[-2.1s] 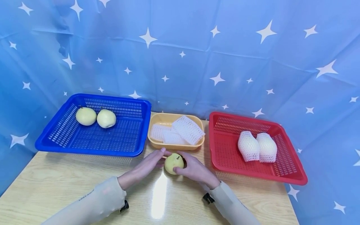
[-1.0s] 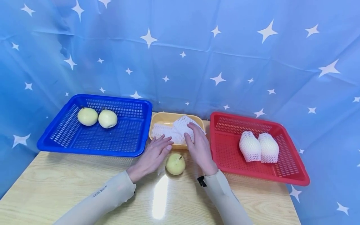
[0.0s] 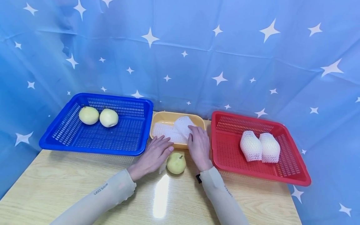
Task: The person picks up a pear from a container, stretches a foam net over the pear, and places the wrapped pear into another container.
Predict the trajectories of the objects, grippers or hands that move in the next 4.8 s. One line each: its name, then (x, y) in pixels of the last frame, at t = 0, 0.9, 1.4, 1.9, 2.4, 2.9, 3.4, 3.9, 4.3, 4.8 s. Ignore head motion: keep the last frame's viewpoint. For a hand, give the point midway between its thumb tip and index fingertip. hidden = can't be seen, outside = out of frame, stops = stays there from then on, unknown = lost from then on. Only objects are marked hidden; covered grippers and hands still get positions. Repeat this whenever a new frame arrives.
white foam net sleeve: (186, 128) (187, 135) (186, 142) (185, 145) (186, 147) (182, 156) (173, 163) (176, 163) (179, 163) (180, 161)
left hand: (177, 146) (177, 132) (176, 139) (174, 140) (176, 143) (179, 146) (179, 148) (178, 149) (174, 147) (172, 142)
right hand: (194, 130) (198, 136) (196, 142) (200, 140) (197, 135) (189, 137) (185, 142) (188, 150) (193, 149) (193, 145)

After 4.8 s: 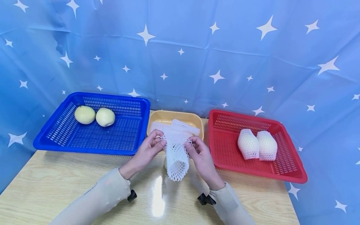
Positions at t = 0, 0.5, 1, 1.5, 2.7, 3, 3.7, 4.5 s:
left hand: (169, 141) (172, 146) (171, 150) (168, 151) (167, 157) (165, 157) (166, 159) (168, 160)
right hand: (190, 144) (189, 148) (187, 151) (187, 153) (188, 156) (189, 158) stops

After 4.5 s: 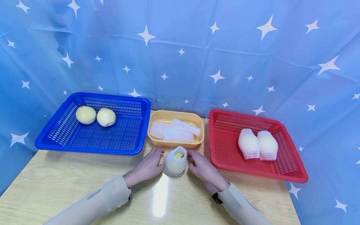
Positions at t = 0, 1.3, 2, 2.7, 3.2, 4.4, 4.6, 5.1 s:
yellow pear: (176, 162) (175, 162) (173, 153) (171, 147) (170, 146) (172, 143) (173, 144) (177, 143)
white foam net sleeve: (175, 163) (175, 162) (173, 155) (171, 148) (170, 147) (171, 146) (173, 145) (177, 145)
left hand: (168, 159) (180, 163) (178, 150) (175, 142) (173, 141) (170, 141) (168, 142) (172, 145)
right hand: (191, 158) (182, 164) (185, 156) (186, 158) (185, 161) (187, 141) stops

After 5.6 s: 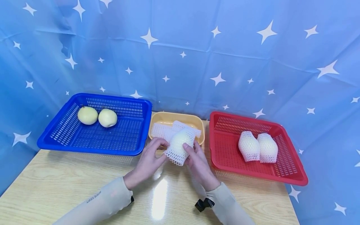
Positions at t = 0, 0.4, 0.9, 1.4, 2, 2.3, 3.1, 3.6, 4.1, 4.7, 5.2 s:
yellow pear: (182, 144) (183, 143) (185, 143) (194, 143) (223, 141) (232, 140) (241, 128) (234, 130) (230, 134) (228, 137) (228, 139)
white foam net sleeve: (181, 147) (182, 146) (184, 145) (192, 147) (221, 145) (231, 143) (241, 131) (234, 132) (230, 136) (228, 140) (228, 141)
left hand: (173, 151) (174, 157) (178, 151) (185, 155) (199, 160) (212, 169) (218, 176) stops
right hand: (191, 139) (192, 139) (194, 140) (200, 141) (229, 139) (238, 136) (244, 126) (237, 126) (232, 132) (229, 140) (230, 142)

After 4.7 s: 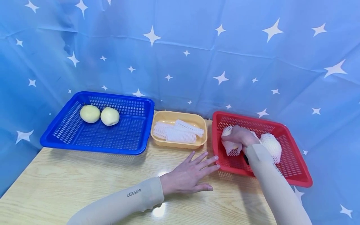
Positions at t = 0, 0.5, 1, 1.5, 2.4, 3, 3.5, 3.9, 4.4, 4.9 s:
right hand: (232, 140) (233, 142) (236, 138) (242, 136) (240, 133) (213, 141) (178, 149) (154, 156) (144, 159) (144, 159)

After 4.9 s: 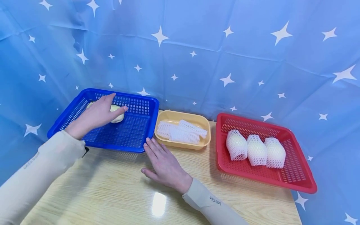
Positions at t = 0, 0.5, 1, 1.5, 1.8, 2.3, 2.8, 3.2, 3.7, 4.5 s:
yellow pear: (116, 114) (116, 114) (115, 114) (117, 114) (117, 114) (118, 113) (124, 101) (132, 99) (147, 112) (171, 143)
left hand: (125, 99) (125, 97) (125, 108) (125, 110) (125, 114) (128, 111) (131, 97) (138, 98) (152, 109) (179, 145)

